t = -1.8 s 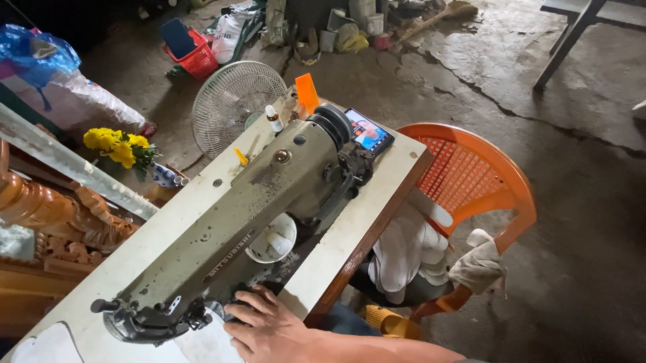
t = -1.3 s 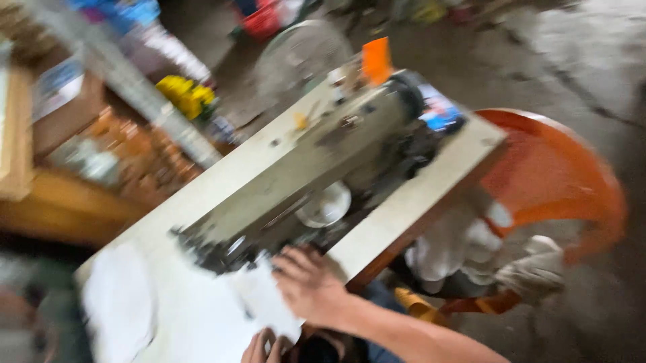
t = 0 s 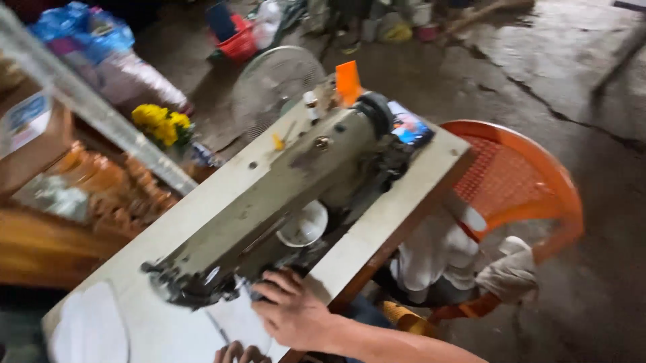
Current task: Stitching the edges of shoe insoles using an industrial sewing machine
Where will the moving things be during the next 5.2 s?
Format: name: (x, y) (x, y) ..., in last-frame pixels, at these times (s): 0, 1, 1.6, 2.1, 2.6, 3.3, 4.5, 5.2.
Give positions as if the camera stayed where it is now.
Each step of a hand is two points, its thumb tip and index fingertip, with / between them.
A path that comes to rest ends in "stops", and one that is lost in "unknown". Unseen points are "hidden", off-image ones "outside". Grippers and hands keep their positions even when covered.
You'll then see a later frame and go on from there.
white fabric insole: (242, 323) (239, 313) (242, 298) (240, 313) (240, 315) (237, 312) (212, 325) (208, 340)
right hand: (261, 313)/(257, 306) (257, 326)/(252, 310) stops

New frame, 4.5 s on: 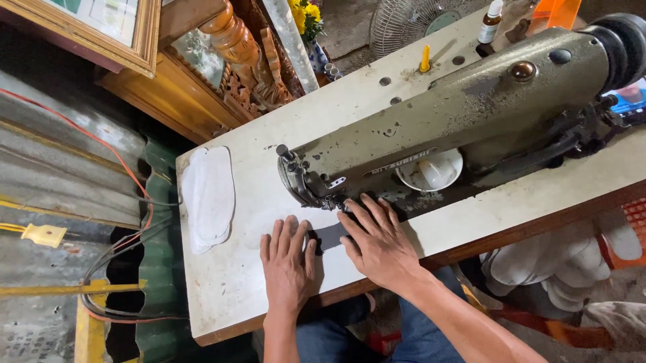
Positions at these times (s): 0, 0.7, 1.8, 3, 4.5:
white fabric insole: (301, 221) (294, 231) (329, 247) (329, 246) (328, 230)
left hand: (311, 244)/(305, 222) (317, 255)/(306, 234) (356, 295)/(342, 269) (344, 286)/(319, 258) (333, 261)/(315, 233)
right hand: (344, 239)/(339, 213) (342, 241)/(337, 215) (358, 263)/(351, 244) (634, 54)/(637, 50) (620, 65)/(622, 37)

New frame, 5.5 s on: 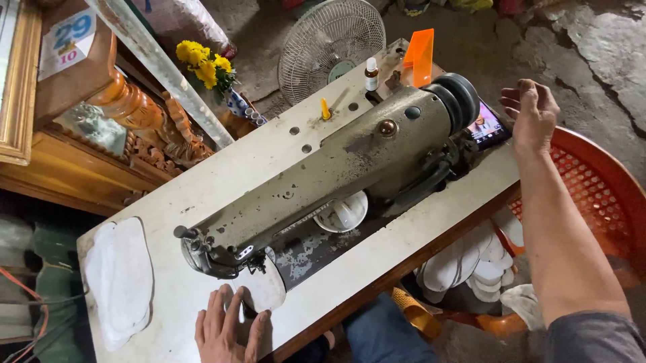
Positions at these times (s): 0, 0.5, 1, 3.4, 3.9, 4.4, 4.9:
white fabric insole: (262, 283) (262, 277) (248, 255) (246, 254) (241, 253) (225, 280) (237, 303)
left hand: (266, 315)/(241, 290) (263, 311)/(241, 286) (234, 265)/(226, 231) (233, 263)/(229, 241) (231, 260)/(226, 233) (236, 279)/(216, 264) (246, 335)/(234, 316)
right hand: (528, 83)/(519, 81) (528, 83)/(526, 84) (501, 157)/(483, 147) (513, 131)/(514, 121) (310, 319)/(301, 310) (307, 309)/(301, 291) (307, 306)/(300, 291)

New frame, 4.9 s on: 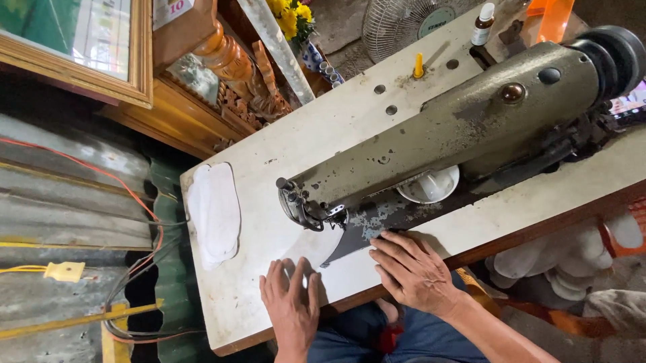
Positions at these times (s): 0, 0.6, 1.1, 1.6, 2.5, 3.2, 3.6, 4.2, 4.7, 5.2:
white fabric insole: (309, 250) (334, 257) (352, 254) (348, 255) (345, 252) (344, 248) (343, 244) stops
white fabric insole: hidden hidden hidden hidden hidden hidden hidden hidden (525, 261) (469, 289)
left hand: (315, 279)/(305, 261) (362, 305)/(345, 283) (373, 300)/(361, 282) (370, 299)/(360, 279) (365, 298)/(354, 275) (361, 291)/(346, 269) (356, 286)/(346, 264) (349, 282)/(338, 259) (345, 277)/(334, 255) (345, 273)/(335, 252)
right hand: (377, 266)/(371, 250) (387, 278)/(378, 262) (488, 274)/(492, 255) (509, 270)/(507, 247) (522, 258)/(526, 258) (497, 256)/(521, 237) (504, 262)/(539, 246) (514, 255)/(540, 260) (533, 255)/(548, 260) (499, 301)/(480, 284)

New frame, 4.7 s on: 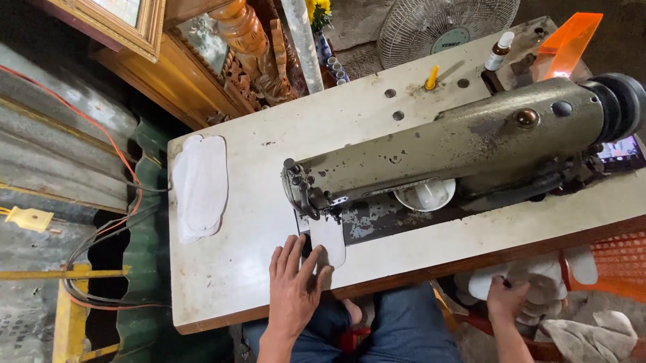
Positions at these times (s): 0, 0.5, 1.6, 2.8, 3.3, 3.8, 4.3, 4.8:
white fabric insole: (491, 281) (440, 299) (360, 282) (356, 304) (341, 288) (335, 288) (337, 292) (333, 295)
black sewing machine handwheel: (618, 107) (618, 107) (618, 107) (618, 107) (618, 107) (613, 95) (622, 109) (610, 111)
left hand: (328, 270)/(321, 247) (328, 266)/(322, 244) (331, 266)/(318, 239) (346, 299)/(344, 253) (349, 298)/(346, 257) (339, 290)/(340, 257) (346, 291)/(343, 257) (342, 286)/(341, 257)
right hand: (500, 277)/(511, 283) (467, 315)/(450, 296) (372, 315)/(368, 292) (365, 279)/(351, 261) (395, 280)/(373, 258) (594, 62)/(583, 72) outside (636, 83)/(616, 70)

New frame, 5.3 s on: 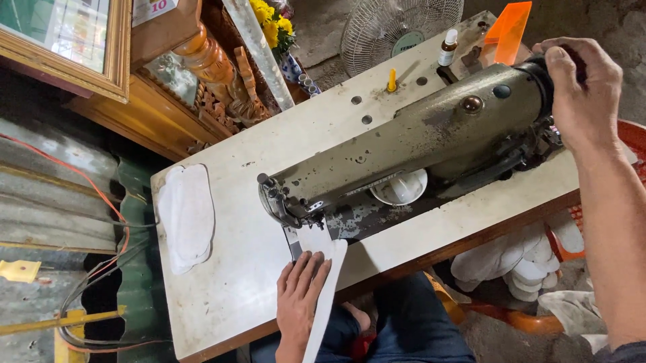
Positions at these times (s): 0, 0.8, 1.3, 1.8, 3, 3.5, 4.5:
white fabric insole: (315, 240) (311, 239) (307, 237) (308, 226) (305, 218) (304, 215) (298, 193)
white fabric insole: (326, 298) (320, 294) (308, 301) (317, 305) (334, 307) (334, 303) (331, 294)
black sewing machine handwheel: (540, 87) (553, 83) stops
left hand: (332, 288)/(327, 259) (323, 283)/(321, 260) (310, 282)/(305, 262) (320, 291)/(310, 266) (330, 292)/(319, 267) (327, 285)/(319, 261) (318, 276)/(315, 251)
right hand: (555, 51)/(541, 45) (359, 259)/(339, 243) (341, 245)/(329, 241) (336, 242)/(323, 233) (338, 242)/(322, 232) (339, 241)/(322, 230) (339, 242)/(322, 225)

